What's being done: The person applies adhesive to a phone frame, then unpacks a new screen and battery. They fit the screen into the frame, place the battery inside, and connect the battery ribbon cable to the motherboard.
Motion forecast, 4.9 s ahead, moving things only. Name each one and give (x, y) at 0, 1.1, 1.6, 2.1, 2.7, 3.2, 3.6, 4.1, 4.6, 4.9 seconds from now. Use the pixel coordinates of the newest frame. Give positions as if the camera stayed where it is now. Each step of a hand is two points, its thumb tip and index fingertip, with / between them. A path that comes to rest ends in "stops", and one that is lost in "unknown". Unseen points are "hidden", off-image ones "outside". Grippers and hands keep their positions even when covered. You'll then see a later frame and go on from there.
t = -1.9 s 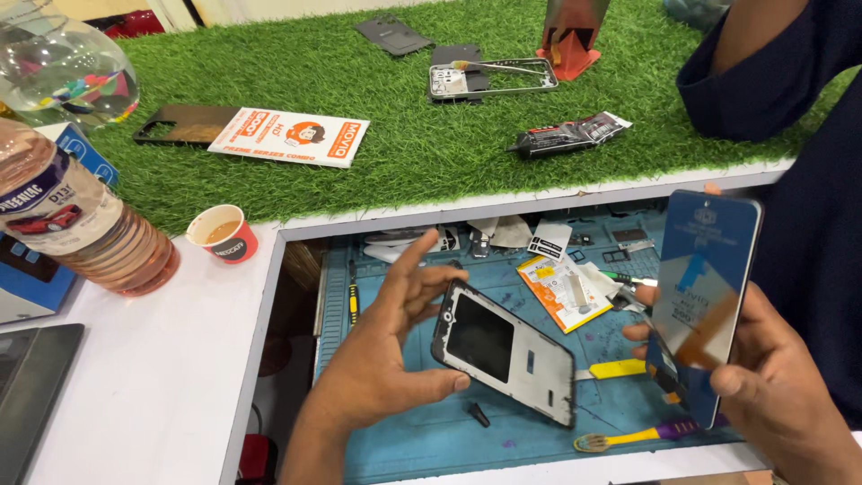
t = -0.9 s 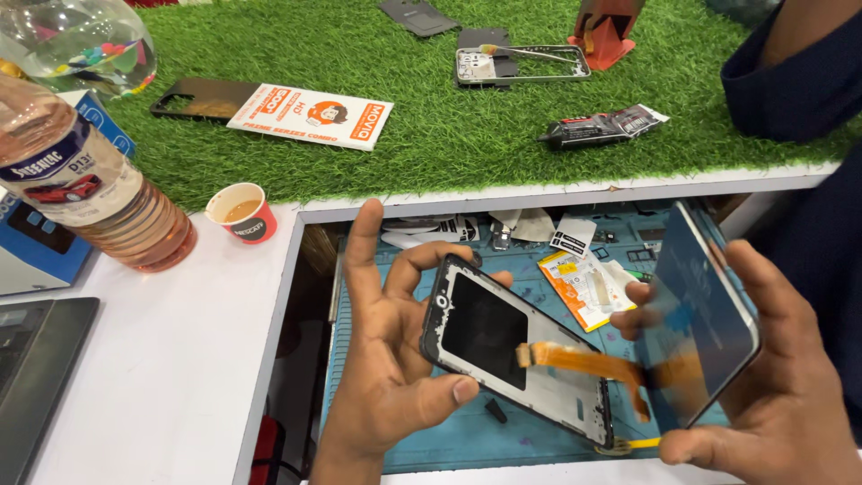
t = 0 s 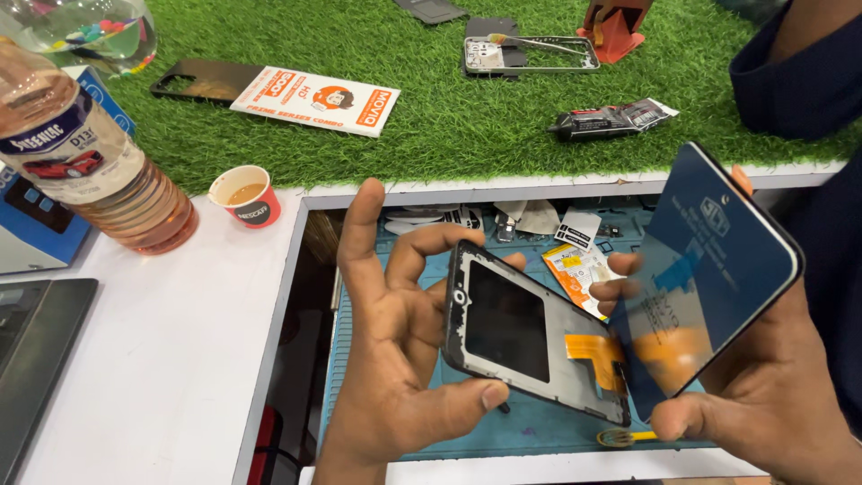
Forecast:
phone frame with motherboard: (536, 335) (530, 325) (536, 326) (562, 323) (580, 305) (575, 317) (575, 319) (576, 310) (595, 332) (596, 336)
new phone screen with printed film: (700, 280) (653, 272) (606, 287) (586, 307) (586, 295) (579, 307) (579, 308) (607, 296) (644, 304) (636, 308)
left hand: (512, 384)/(371, 182) (525, 408)/(386, 167) (532, 397)/(397, 185) (557, 348)/(450, 222) (538, 344)/(510, 231) (532, 362)/(514, 252) (533, 360)/(511, 250) (573, 359)/(531, 237) (599, 353)/(543, 241) (586, 343)/(532, 251)
right hand: (650, 415)/(728, 193) (655, 421)/(693, 185) (660, 415)/(651, 216) (629, 408)/(601, 257) (611, 373)/(593, 240) (606, 383)/(584, 267) (608, 387)/(584, 270) (650, 389)/(615, 257) (706, 383)/(629, 305) (708, 377)/(625, 310)

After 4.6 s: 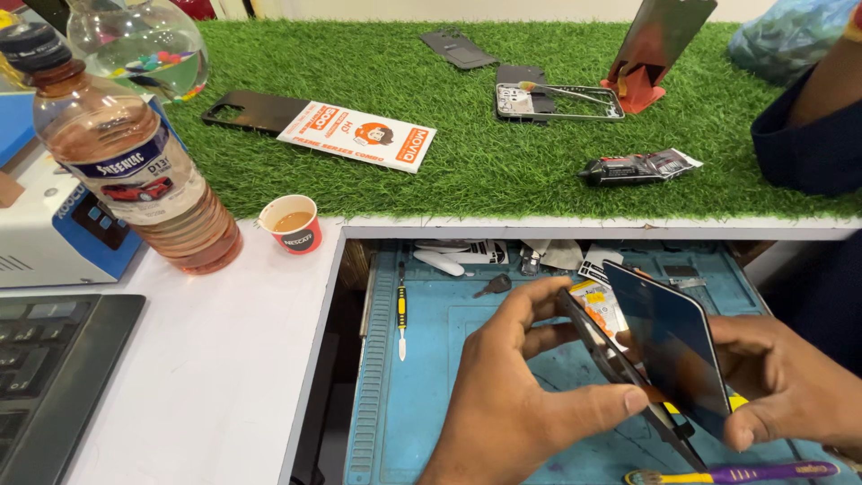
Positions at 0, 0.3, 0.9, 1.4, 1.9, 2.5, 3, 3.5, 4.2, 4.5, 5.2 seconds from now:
phone frame with motherboard: (626, 375) (626, 379) (612, 375) (613, 370) (614, 364) (618, 369) (626, 375) (625, 373) (625, 373) (624, 375) (606, 359)
new phone screen with printed film: (667, 348) (659, 351) (626, 361) (624, 358) (626, 354) (628, 359) (633, 367) (632, 366) (632, 366) (629, 368) (608, 354)
left hand: (638, 397)/(574, 280) (622, 386)/(559, 289) (611, 407)/(567, 290) (598, 399)/(563, 284) (600, 364)/(565, 280) (603, 386)/(566, 281) (609, 401)/(568, 285) (602, 404)/(566, 285) (612, 402)/(565, 285) (607, 402)/(562, 285) (562, 384)/(526, 274)
right hand: (734, 433)/(650, 347) (736, 427)/(646, 352) (688, 460)/(637, 318) (683, 459)/(636, 310) (683, 457)/(629, 312) (685, 456)/(636, 318) (690, 466)/(639, 328) (689, 465)/(638, 325) (688, 466)/(636, 327) (688, 468)/(633, 327) (678, 442)/(636, 318)

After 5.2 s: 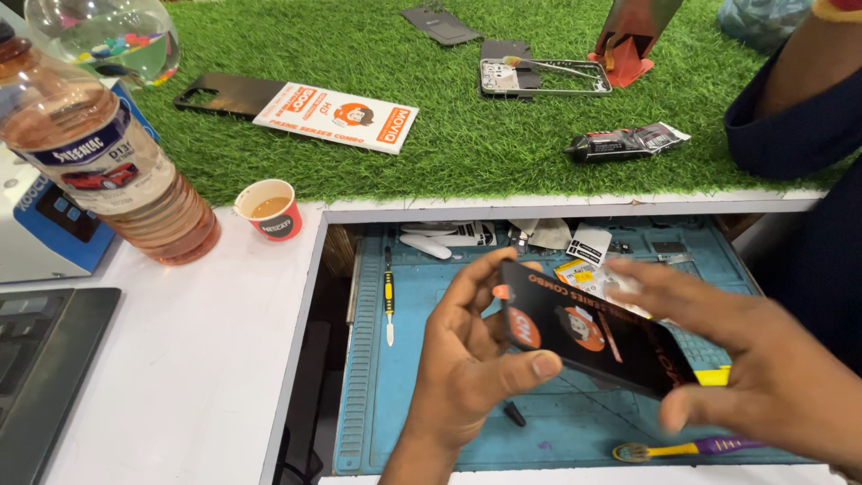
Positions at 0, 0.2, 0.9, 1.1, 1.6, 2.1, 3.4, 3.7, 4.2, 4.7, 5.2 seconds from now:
phone frame with motherboard: (593, 337) (588, 335) (566, 343) (563, 346) (568, 358) (578, 360) (577, 381) (580, 376) (584, 345) (582, 348) (590, 363)
new phone screen with printed film: (595, 331) (591, 330) (566, 340) (563, 343) (568, 355) (578, 358) (577, 380) (580, 374) (584, 344) (582, 347) (591, 361)
left hand: (548, 362)/(514, 255) (528, 361)/(494, 256) (481, 326)/(479, 288) (474, 328)/(481, 298) (470, 332)/(488, 318) (485, 341)/(500, 323) (511, 330)/(505, 334) (486, 320)/(495, 309) (541, 363)/(558, 371) (546, 364)/(554, 382) (505, 339)/(521, 351)
right hand: (665, 415)/(624, 294) (705, 300)/(685, 257) (650, 317)/(619, 294) (655, 325)/(623, 307) (661, 342)/(642, 313) (674, 334)/(647, 319) (623, 353)/(615, 347) (625, 349)/(614, 351) (647, 324)/(619, 327) (642, 339)/(624, 332) (641, 356)/(632, 346)

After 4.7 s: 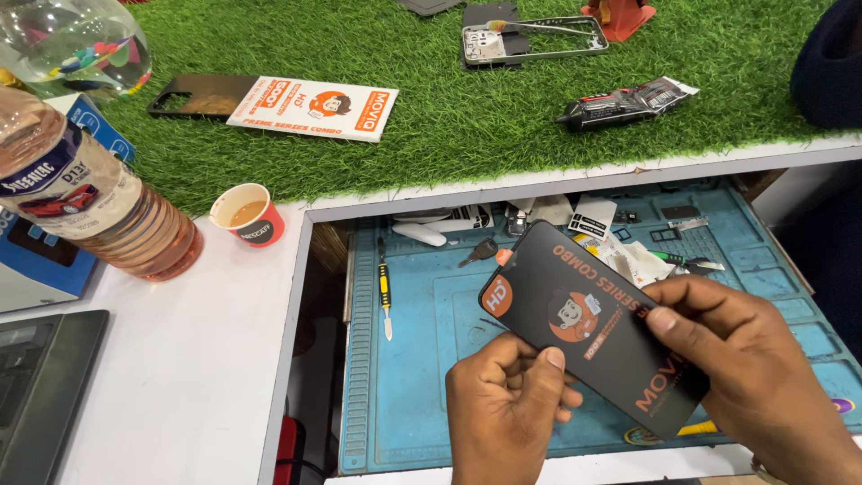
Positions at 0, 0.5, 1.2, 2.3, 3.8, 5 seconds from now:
phone frame with motherboard: (594, 329) (603, 343) (602, 348) (600, 378) (554, 305) (476, 313)
new phone screen with printed film: (594, 327) (603, 342) (602, 346) (600, 377) (554, 303) (479, 325)
left hand: (555, 350)/(565, 367) (509, 328)/(528, 337) (501, 322)/(518, 333) (508, 331)/(511, 310) (557, 350)/(555, 340) (462, 317)/(438, 275)
right hand: (659, 314)/(639, 306) (658, 331)/(649, 321) (654, 340)/(649, 323) (643, 370)/(647, 355) (648, 365)/(627, 302) (576, 404)/(561, 335)

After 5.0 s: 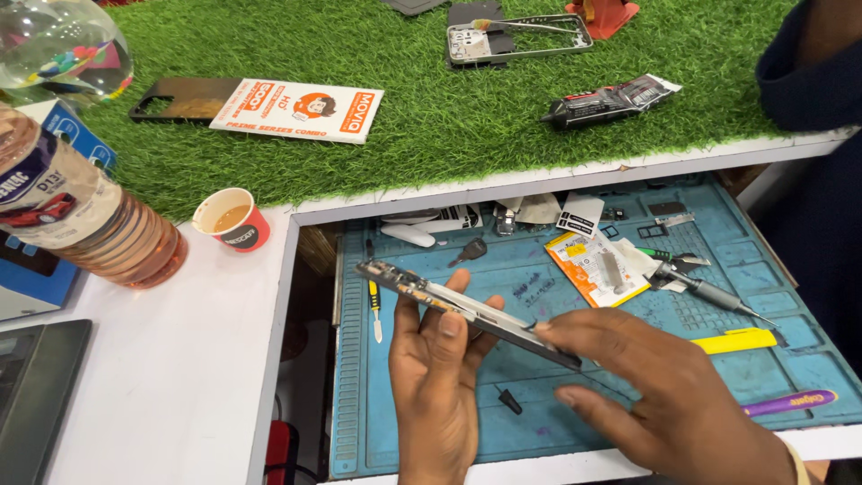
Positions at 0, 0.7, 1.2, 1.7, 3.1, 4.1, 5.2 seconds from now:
phone frame with motherboard: (466, 313) (404, 301) (516, 339) (462, 353) (443, 382) (429, 376) (510, 348)
white and orange screen sleeve: (296, 110) (296, 110) (296, 110) (296, 110) (296, 110) (530, 264) (519, 358)
yellow utility knife: (727, 342) (727, 342) (727, 342) (727, 342) (674, 240) (700, 249) (700, 249)
left hand: (451, 317)/(427, 275) (402, 339)/(345, 261) (507, 376)/(452, 294) (368, 354)/(402, 309) (368, 363)/(385, 330) (322, 396)/(358, 327) (428, 343)/(402, 298)
right hand: (565, 400)/(550, 333) (597, 350)/(603, 334) (592, 420)/(580, 288) (539, 260)/(541, 201) (653, 253)/(658, 224) (602, 287)/(597, 272) (546, 401)/(511, 284)

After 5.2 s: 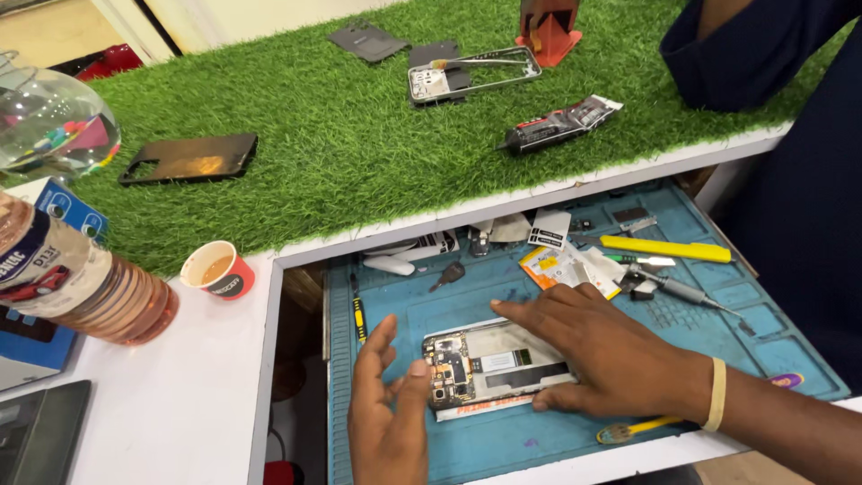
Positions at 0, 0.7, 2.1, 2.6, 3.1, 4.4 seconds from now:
phone frame with motherboard: (501, 362) (502, 356) (508, 366) (492, 361) (483, 350) (481, 353)
white and orange screen sleeve: (504, 375) (504, 375) (520, 376) (497, 366) (489, 360) (486, 362)
left hand: (420, 366)/(392, 325) (367, 129)/(331, 80) (524, 376)/(525, 321) (477, 432)/(461, 319) (519, 361)/(534, 354) (528, 373)/(529, 360)

